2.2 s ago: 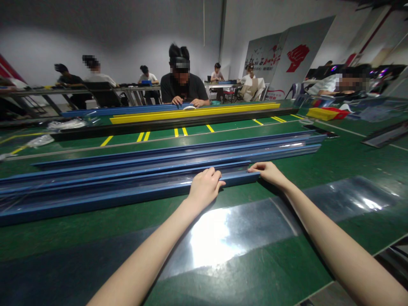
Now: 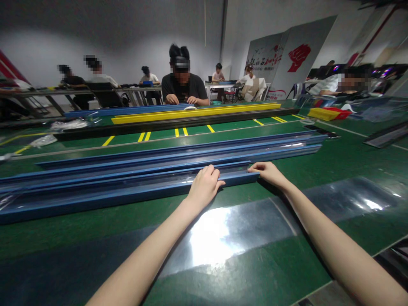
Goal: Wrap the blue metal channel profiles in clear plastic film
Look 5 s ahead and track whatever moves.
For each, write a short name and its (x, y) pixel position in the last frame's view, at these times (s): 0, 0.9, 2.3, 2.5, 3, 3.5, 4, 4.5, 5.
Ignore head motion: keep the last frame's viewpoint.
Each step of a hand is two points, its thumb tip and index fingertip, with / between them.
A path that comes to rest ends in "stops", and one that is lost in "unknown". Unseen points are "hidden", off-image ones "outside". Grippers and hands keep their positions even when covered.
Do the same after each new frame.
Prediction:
blue metal channel lined with clear film: (140, 190) (140, 189) (142, 190) (143, 190) (145, 189) (144, 188) (155, 186) stops
left hand: (223, 182)/(218, 181) (222, 182)/(218, 180) (222, 183)/(217, 181) (220, 184)/(215, 182) (201, 188)/(198, 184) (202, 190)/(195, 182) (204, 188)/(201, 182) stops
right hand: (249, 170)/(249, 173) (249, 170)/(249, 173) (245, 167)/(249, 173) (231, 181)/(236, 179) (231, 180)/(235, 181) (232, 179)/(236, 180) (247, 174)/(252, 177) (246, 176)/(247, 175) (245, 177)/(242, 172)

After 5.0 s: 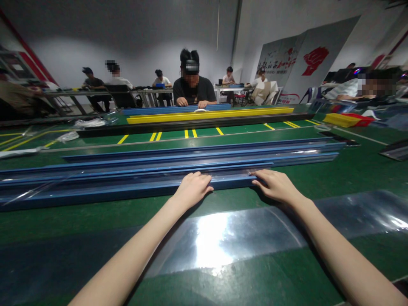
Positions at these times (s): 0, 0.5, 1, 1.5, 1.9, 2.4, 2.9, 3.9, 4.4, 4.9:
left hand: (212, 189)/(209, 184) (212, 189)/(209, 183) (213, 188)/(208, 181) (213, 188)/(207, 183) (212, 188)/(206, 182) (212, 188)/(207, 183) (213, 188)/(207, 183) (213, 188)/(207, 183) (204, 190)/(201, 184) (191, 192)/(186, 182)
right hand: (253, 181)/(251, 176) (254, 181)/(251, 177) (255, 181)/(251, 177) (246, 184)/(246, 179) (240, 183)/(243, 182) (240, 182)/(245, 181) (242, 183)/(253, 178) (244, 183)/(255, 179) (241, 184)/(240, 179) (225, 183)/(229, 183)

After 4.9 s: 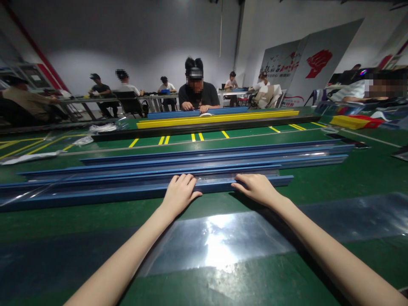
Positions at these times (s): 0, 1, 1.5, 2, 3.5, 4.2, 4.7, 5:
blue metal channel lined with clear film: (172, 187) (174, 187) (184, 187) stops
right hand: (234, 185)/(237, 185) (224, 185)/(228, 187) (233, 185)/(237, 187) (232, 186)/(229, 182) (232, 186)/(229, 182) (219, 187)/(222, 184) (218, 185)/(222, 186) (215, 186)/(218, 187)

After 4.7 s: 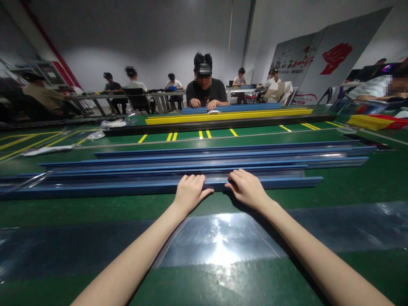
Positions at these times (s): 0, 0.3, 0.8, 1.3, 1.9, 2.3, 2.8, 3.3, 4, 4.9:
blue metal channel lined with clear film: (191, 184) (191, 183) (195, 182) (208, 181) (210, 181) (210, 182) (210, 181) (215, 182) stops
right hand: (226, 184)/(230, 185) (224, 184)/(226, 185) (234, 183)/(235, 184) (258, 180)/(259, 182) (249, 183)/(256, 181) (230, 183)/(236, 183) (233, 181)/(238, 183) (241, 181)/(246, 182) (240, 184)/(241, 183) (235, 184)/(234, 182)

